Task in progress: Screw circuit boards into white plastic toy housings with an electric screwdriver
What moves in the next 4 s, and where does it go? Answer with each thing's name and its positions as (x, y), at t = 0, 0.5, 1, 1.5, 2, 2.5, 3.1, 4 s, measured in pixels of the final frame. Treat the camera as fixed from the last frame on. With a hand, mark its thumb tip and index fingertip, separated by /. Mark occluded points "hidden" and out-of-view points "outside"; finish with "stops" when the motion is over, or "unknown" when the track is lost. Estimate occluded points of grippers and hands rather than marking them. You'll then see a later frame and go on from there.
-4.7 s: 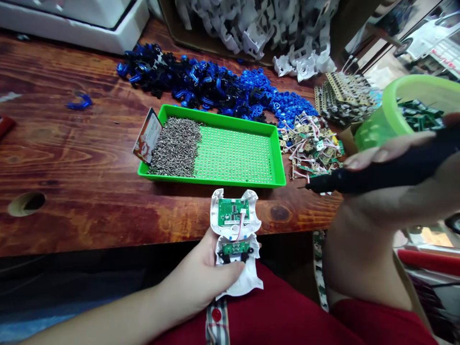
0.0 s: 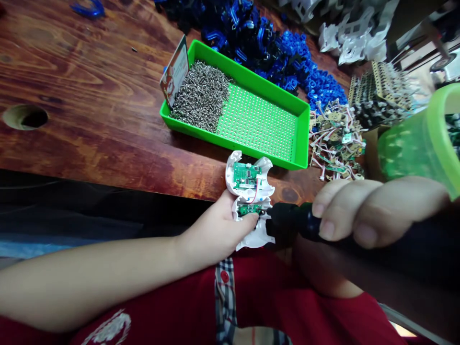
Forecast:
left hand: (267, 213)/(265, 194) (265, 213)/(262, 195) (265, 216)/(258, 198) (267, 214)/(258, 195) (265, 215)/(257, 193) (264, 216)/(255, 191) (263, 217)/(254, 190) (263, 221)/(257, 197)

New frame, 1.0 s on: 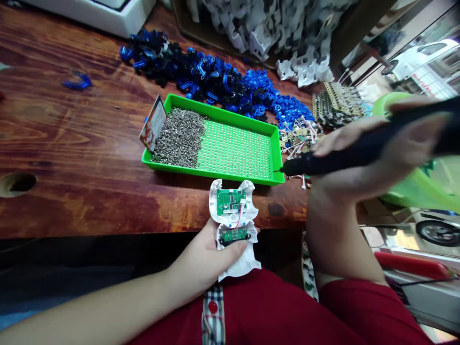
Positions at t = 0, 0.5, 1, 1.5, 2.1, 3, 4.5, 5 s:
black electric screwdriver: (385, 144) (382, 115) (374, 123) (364, 190) (359, 183) (394, 120) hidden hidden
left hand: (252, 239)/(246, 220) (253, 238)/(246, 218) (252, 237)/(245, 215) (251, 239)/(243, 213) (251, 240)/(242, 213) (251, 245)/(246, 219) (251, 247)/(244, 209) (252, 246)/(247, 205)
right hand: (426, 111)/(388, 119) (348, 119)/(338, 115) (343, 122)/(336, 117) unknown

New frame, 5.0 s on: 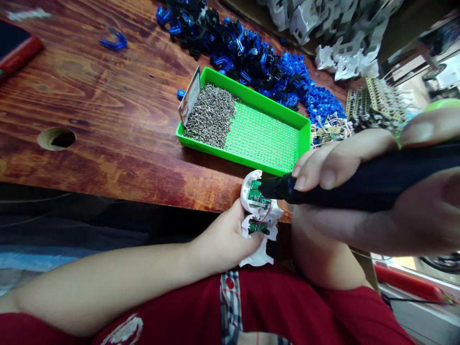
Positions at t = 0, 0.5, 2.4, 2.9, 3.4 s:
black electric screwdriver: hidden (418, 164) (382, 242) (383, 252) (433, 142)
left hand: (274, 234)/(269, 194) (271, 232)/(266, 199) (263, 237)/(266, 197) (267, 234)/(265, 193) (267, 238)/(265, 202)

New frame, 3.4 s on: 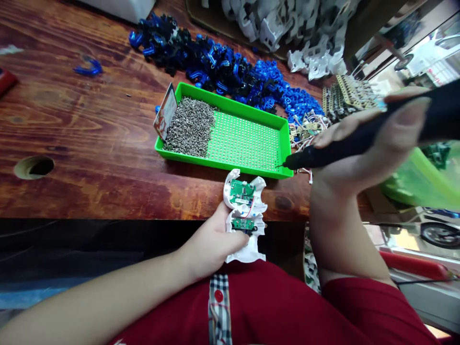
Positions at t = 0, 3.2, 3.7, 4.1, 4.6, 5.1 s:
white toy housing with wired circuit boards: (244, 215) (257, 224) (251, 225) (255, 224) stops
black electric screwdriver: (381, 131) (408, 200) stops
left hand: (255, 240)/(253, 205) (263, 261)/(260, 206) (262, 252)/(269, 222) (260, 253)/(263, 213) (256, 253)/(258, 216) (247, 252)/(258, 232)
right hand: (422, 98)/(394, 102) (301, 229)/(290, 221) (278, 240)/(267, 232) (277, 243)/(267, 238) (278, 243)/(271, 234) (276, 241)/(268, 232)

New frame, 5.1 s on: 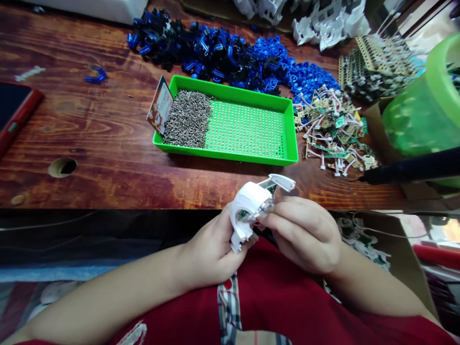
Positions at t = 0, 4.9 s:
left hand: (247, 240)/(256, 220) (290, 188)/(290, 161)
right hand: (273, 229)/(262, 220) (447, 269)/(405, 253)

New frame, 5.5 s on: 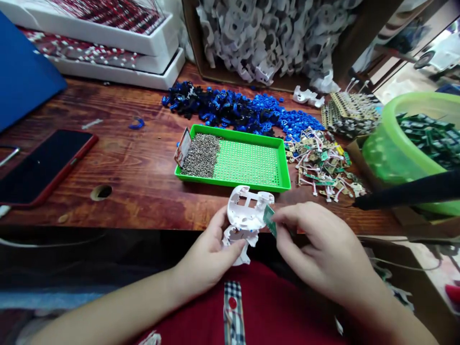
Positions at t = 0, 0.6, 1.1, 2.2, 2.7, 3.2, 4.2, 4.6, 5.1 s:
white toy housing: (245, 222) (242, 229) (241, 227) (237, 231) (235, 233) (241, 237) (217, 228) (218, 223) (225, 226)
green circuit board: (270, 219) (243, 215) (250, 212) (239, 211) (237, 213) (243, 222) (224, 202) stops
left hand: (250, 238)/(245, 206) (252, 241)/(244, 212) (244, 235)/(242, 212) (243, 226)/(234, 210) (240, 220)/(233, 209) (245, 231)/(241, 209) (229, 212)/(227, 207) (209, 236)/(226, 204) (230, 250)/(223, 200)
right hand: (281, 231)/(273, 224) (264, 229)/(256, 222) (259, 231)/(258, 226) (246, 229)/(244, 224) (256, 229)/(250, 216) (254, 224)/(257, 220) (269, 124)/(274, 125) (271, 121)/(273, 119) (243, 219)/(240, 207)

